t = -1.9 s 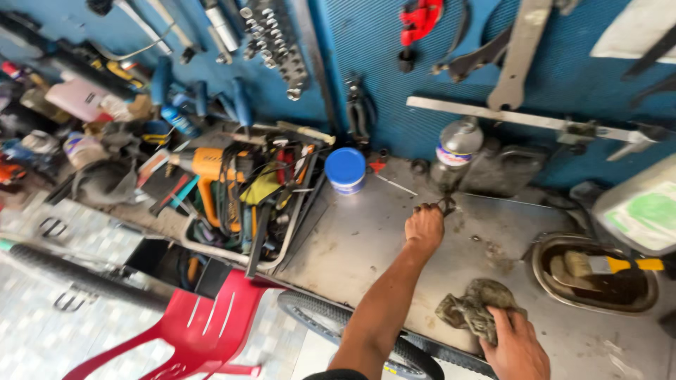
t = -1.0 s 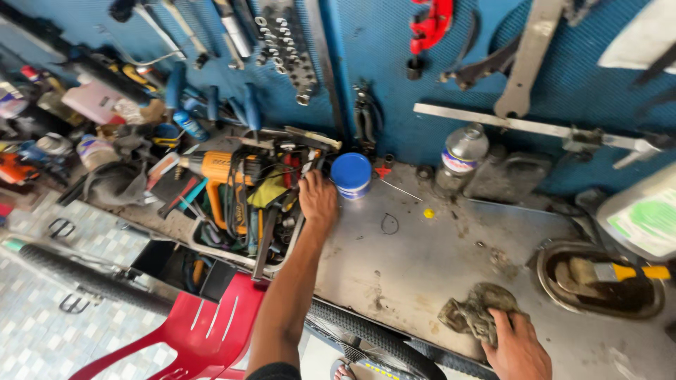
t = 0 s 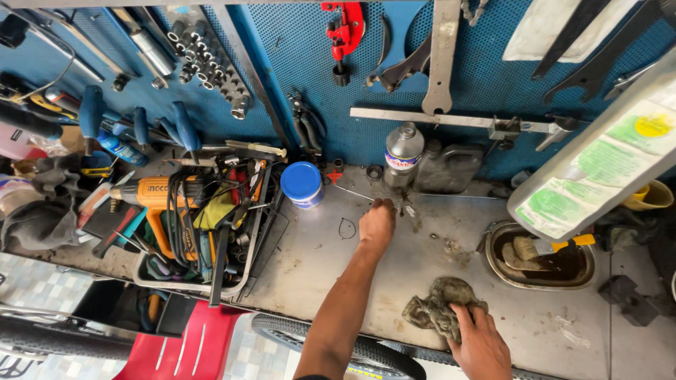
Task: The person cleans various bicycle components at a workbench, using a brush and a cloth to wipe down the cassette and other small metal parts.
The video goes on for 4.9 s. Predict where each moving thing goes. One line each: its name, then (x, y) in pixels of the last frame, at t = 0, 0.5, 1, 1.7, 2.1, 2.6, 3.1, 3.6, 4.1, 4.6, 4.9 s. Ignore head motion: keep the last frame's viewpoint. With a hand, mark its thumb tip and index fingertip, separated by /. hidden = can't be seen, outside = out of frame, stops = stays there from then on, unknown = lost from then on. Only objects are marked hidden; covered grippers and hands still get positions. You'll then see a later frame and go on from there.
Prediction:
flat blue ruler: (462, 196) (462, 196) (462, 196) (462, 196) (448, 200) (290, 257) (216, 201) (219, 194) (230, 187) stops
slim silver socket bit: hidden hidden hidden hidden hidden hidden hidden hidden hidden (242, 163) (215, 154)
left hand: (395, 210)/(391, 208) (390, 219)/(391, 214) (395, 223)/(397, 221) (391, 228)/(382, 222) (359, 242)/(350, 235) (279, 308)/(287, 307) (198, 227)/(202, 227) (227, 249)/(227, 248) (284, 296)/(288, 291) (237, 368)/(244, 360) (205, 369)/(211, 362)
right hand: (450, 342)/(453, 302) (453, 340)/(454, 302) (448, 332)/(456, 299) (443, 326)/(457, 292) (479, 202)/(477, 197) (305, 272)/(282, 265) (324, 295)/(321, 271) (475, 269)/(469, 255) (439, 242)/(444, 230) (237, 152)/(228, 147) (212, 156)/(208, 141)

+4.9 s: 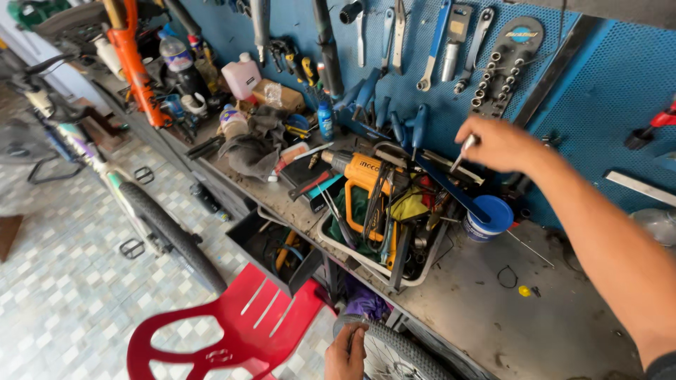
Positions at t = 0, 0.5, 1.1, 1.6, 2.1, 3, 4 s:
dirty olive rag: outside outside outside outside outside (585, 376) hidden
slim silver socket bit: (463, 153) (485, 38) (515, 47) (529, 54) hidden hidden hidden
left hand: (360, 330)/(365, 327) (359, 301)/(363, 302) (357, 299)/(363, 301) (361, 308)/(366, 303) (370, 329)/(374, 327) (472, 199)/(457, 200) outside
right hand: (463, 154)/(459, 140) (463, 91)/(467, 82) (469, 85)/(493, 60) (470, 84)/(491, 45) (462, 109)/(484, 70) outside outside

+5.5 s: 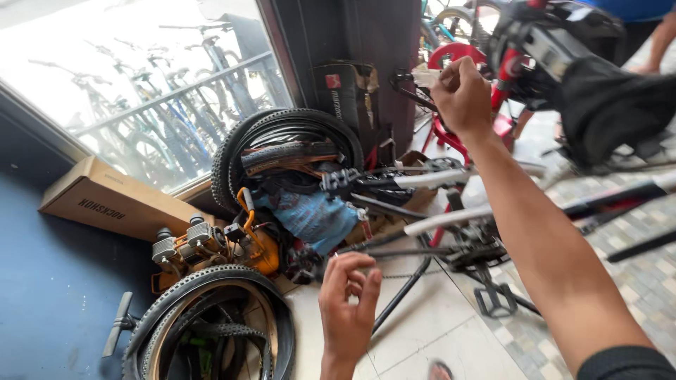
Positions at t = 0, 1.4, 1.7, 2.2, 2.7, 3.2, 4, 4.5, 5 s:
left hand: (378, 270)/(372, 263) (401, 284)/(406, 297) (531, 295)/(572, 328) outside unknown
right hand: (437, 78)/(447, 75) (548, 34)/(563, 5) (580, 340)/(628, 313) outside unknown

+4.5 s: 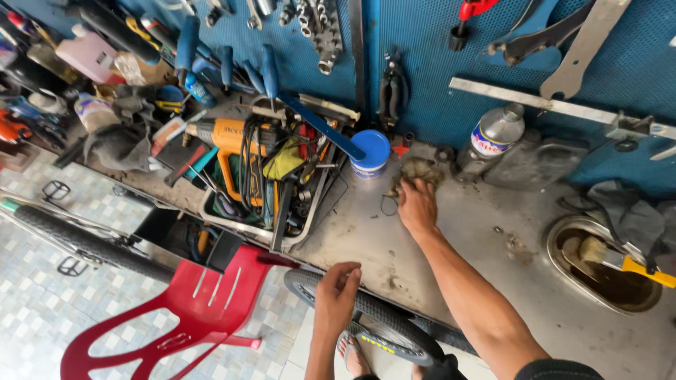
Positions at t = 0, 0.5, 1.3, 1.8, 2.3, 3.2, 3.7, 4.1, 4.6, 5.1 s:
dirty olive rag: (417, 175) (481, 292) (429, 273) (318, 244) (355, 268) (343, 263) (326, 238) (335, 217) (321, 230) (293, 248)
left hand: (357, 272)/(358, 267) (334, 268)/(335, 263) (303, 265)/(306, 260) (279, 294)/(283, 291) (252, 305)/(257, 301) (249, 324)/(256, 317) (233, 337)/(241, 329) (236, 344)/(245, 337) (248, 330)/(257, 320) (233, 347)/(242, 340)
right hand: (402, 190)/(404, 178) (470, 304)/(473, 293) (435, 279)/(441, 242) (321, 255)/(322, 238) (387, 299)/(366, 282) (338, 280)/(343, 255) (328, 246)/(332, 227) (327, 219)/(341, 213) (321, 240)/(316, 224) (304, 257)/(290, 250)

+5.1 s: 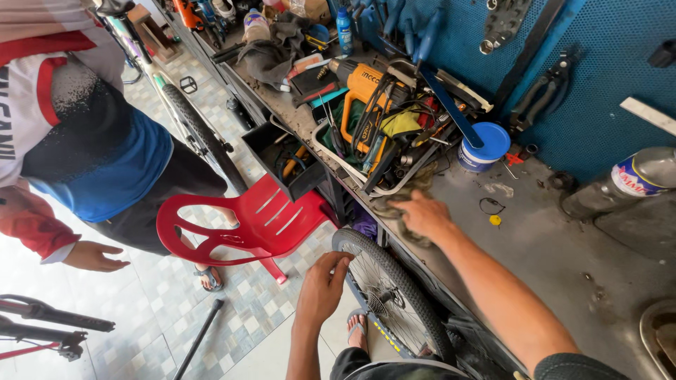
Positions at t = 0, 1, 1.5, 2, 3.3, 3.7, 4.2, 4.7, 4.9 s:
dirty olive rag: (406, 205) (414, 202) (416, 205) (536, 295) (525, 201) (540, 204) (540, 239) (551, 256) (550, 254)
small yellow cap: (494, 220) (494, 220) (494, 220) (494, 220) (494, 220) (494, 220) (494, 220) (421, 205) (421, 197)
thin wire spoke: hidden hidden hidden (490, 208) (438, 212) (438, 212) (459, 213) (439, 197) (432, 195)
left hand: (345, 259)/(349, 257) (346, 259)/(352, 259) (368, 248)/(373, 246) (481, 242)/(480, 239) (418, 229)/(399, 226) (414, 225)/(401, 217) (460, 241)/(448, 232) (415, 215)/(414, 210) (404, 215)/(404, 207)
right hand: (406, 219)/(394, 207) (421, 229)/(394, 221) (429, 239)/(406, 225) (562, 344)/(548, 313) (492, 206)/(507, 185) (541, 210)/(564, 182) (538, 272)/(558, 244) (551, 285)/(572, 258) (549, 285)/(568, 259)

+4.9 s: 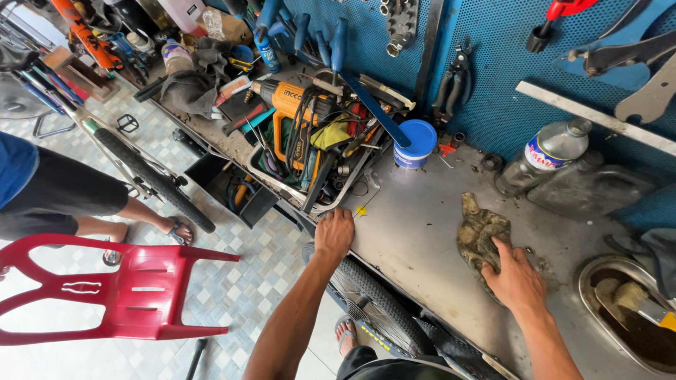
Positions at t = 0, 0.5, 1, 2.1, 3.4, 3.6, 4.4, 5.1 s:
dirty olive rag: (482, 236) (491, 251) (632, 361) (673, 354) (506, 275) (463, 285) (506, 323) outside
oval metal tray: (632, 309) (632, 309) (632, 309) (468, 211) (457, 197) stops
yellow-handled brush: (652, 309) (652, 309) (652, 309) (482, 206) (465, 186) stops
left hand: (345, 225)/(344, 218) (367, 206)/(364, 194) (585, 275)/(578, 270) (422, 196)/(416, 199) (309, 268)/(314, 267) (296, 290)/(301, 290) (457, 301)/(459, 294) (488, 328)/(492, 325)
right hand: (485, 266)/(498, 238) (487, 288)/(507, 257) outside outside (503, 316)/(492, 298) (453, 315)/(436, 292) (526, 366)/(497, 348) outside

